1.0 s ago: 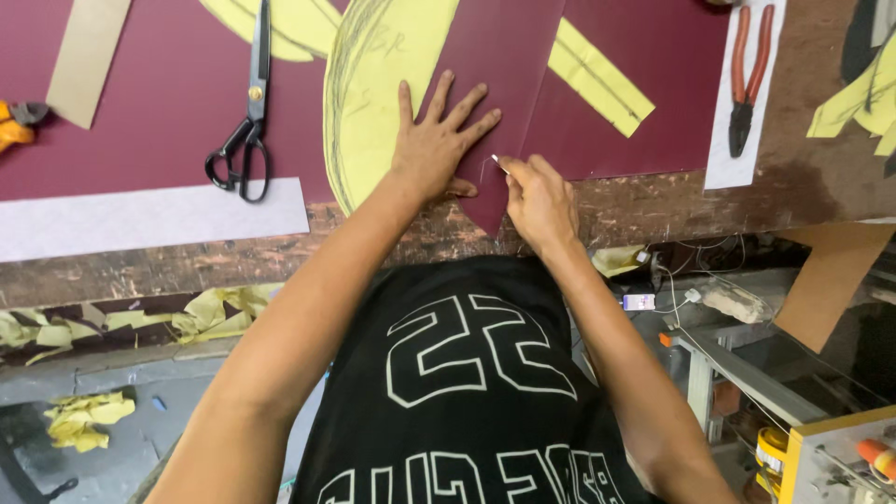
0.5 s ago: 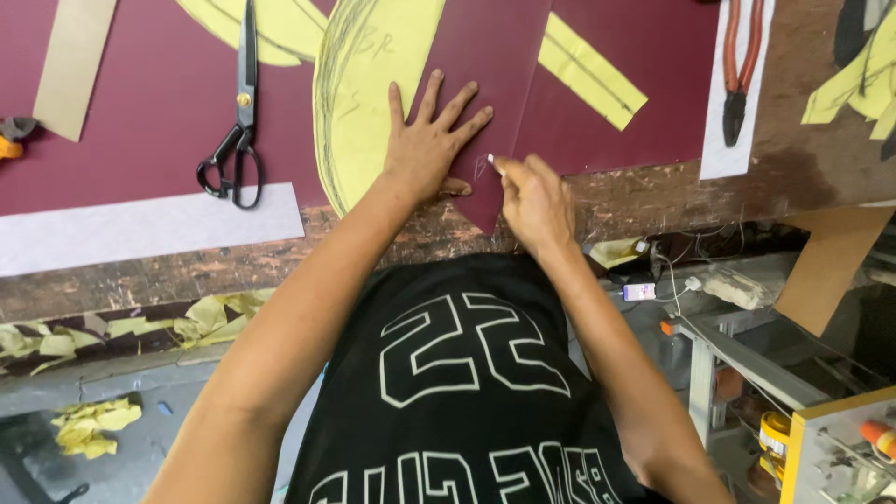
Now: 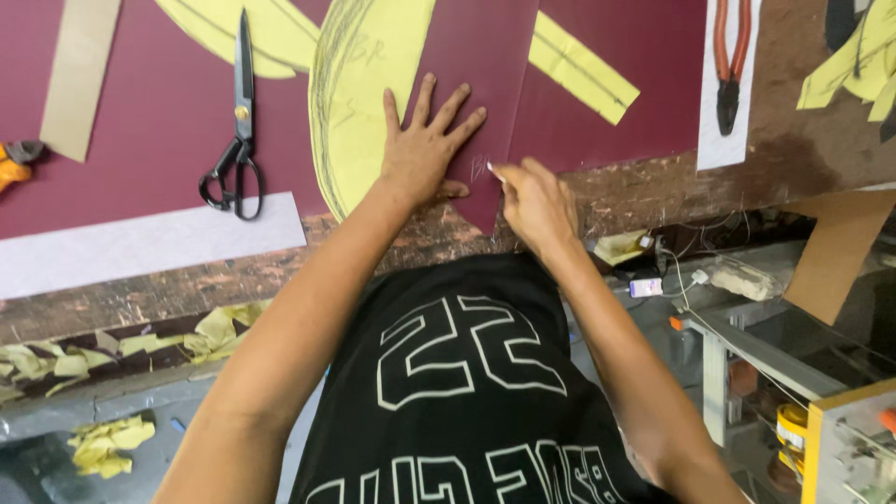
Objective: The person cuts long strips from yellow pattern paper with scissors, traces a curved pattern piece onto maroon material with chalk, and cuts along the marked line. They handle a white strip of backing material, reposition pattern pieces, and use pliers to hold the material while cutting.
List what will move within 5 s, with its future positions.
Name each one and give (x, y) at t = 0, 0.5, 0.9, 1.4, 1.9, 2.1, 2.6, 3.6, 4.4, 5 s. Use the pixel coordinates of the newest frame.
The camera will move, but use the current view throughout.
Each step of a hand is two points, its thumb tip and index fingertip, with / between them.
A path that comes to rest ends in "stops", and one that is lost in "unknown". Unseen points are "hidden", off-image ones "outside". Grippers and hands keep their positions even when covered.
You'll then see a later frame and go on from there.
white marking pencil: (491, 168) (484, 189) (478, 203) (545, 228) hidden hidden hidden (593, 41) (665, 118) (667, 139)
cut maroon piece with white backing: (480, 95) (480, 95) (480, 95) (479, 70) (498, 24) outside outside stops
large curved yellow paper pattern marked BR: (363, 88) (363, 88) (363, 88) (363, 88) (363, 88) (363, 88) (383, 36) (549, 76) (543, 107) (482, 111)
left hand: (464, 200)/(487, 105) (461, 210)/(490, 102) (460, 212)/(489, 103) (474, 171)/(480, 58) (481, 66)/(489, 45) outside (374, 7)/outside (528, 88)/(527, 23) (479, 40)/outside (400, 63)/(365, 25)
right hand: (512, 178)/(500, 159) (501, 215)/(486, 193) (497, 228)/(484, 204) (548, 238)/(548, 218) (558, 226)/(564, 208) (512, 142)/(514, 120) (463, 74)/(465, 52) (516, 50)/(507, 25) (637, 162)/(649, 149) (642, 162)/(629, 155)

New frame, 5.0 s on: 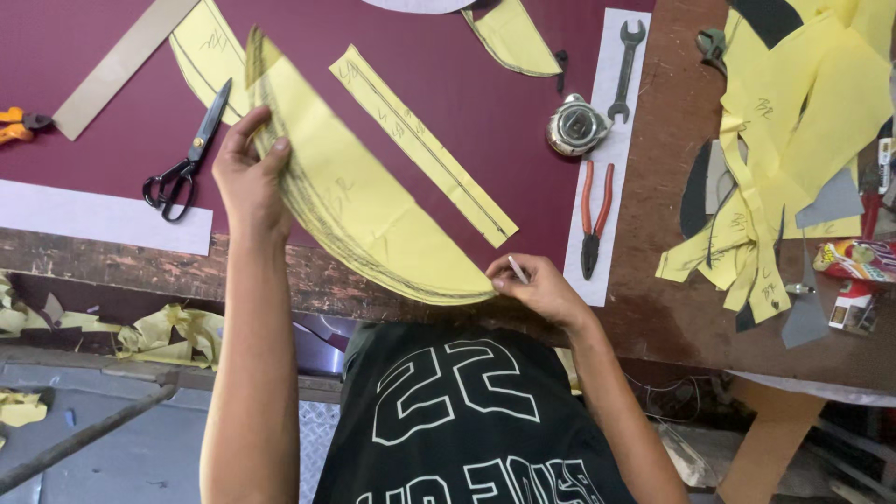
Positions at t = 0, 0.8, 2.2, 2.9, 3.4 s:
white marking pencil: (517, 269) (507, 231) (671, 225) (674, 205) (578, 142)
large curved yellow paper pattern marked BR: (350, 196) (366, 172) (368, 176) (402, 151) (442, 154)
short straight yellow paper strip: (423, 144) (450, 154) (641, 166) (724, 155) (724, 155)
left hand: (285, 143)/(270, 112) (452, 189)/(416, 169) (357, 195)/(339, 165) (368, 192)/(361, 150) (397, 176)/(387, 149)
right hand: (490, 280)/(487, 272) (481, 236)/(478, 234) (645, 213)/(648, 204) (654, 196)/(675, 175) (545, 157)/(601, 99)

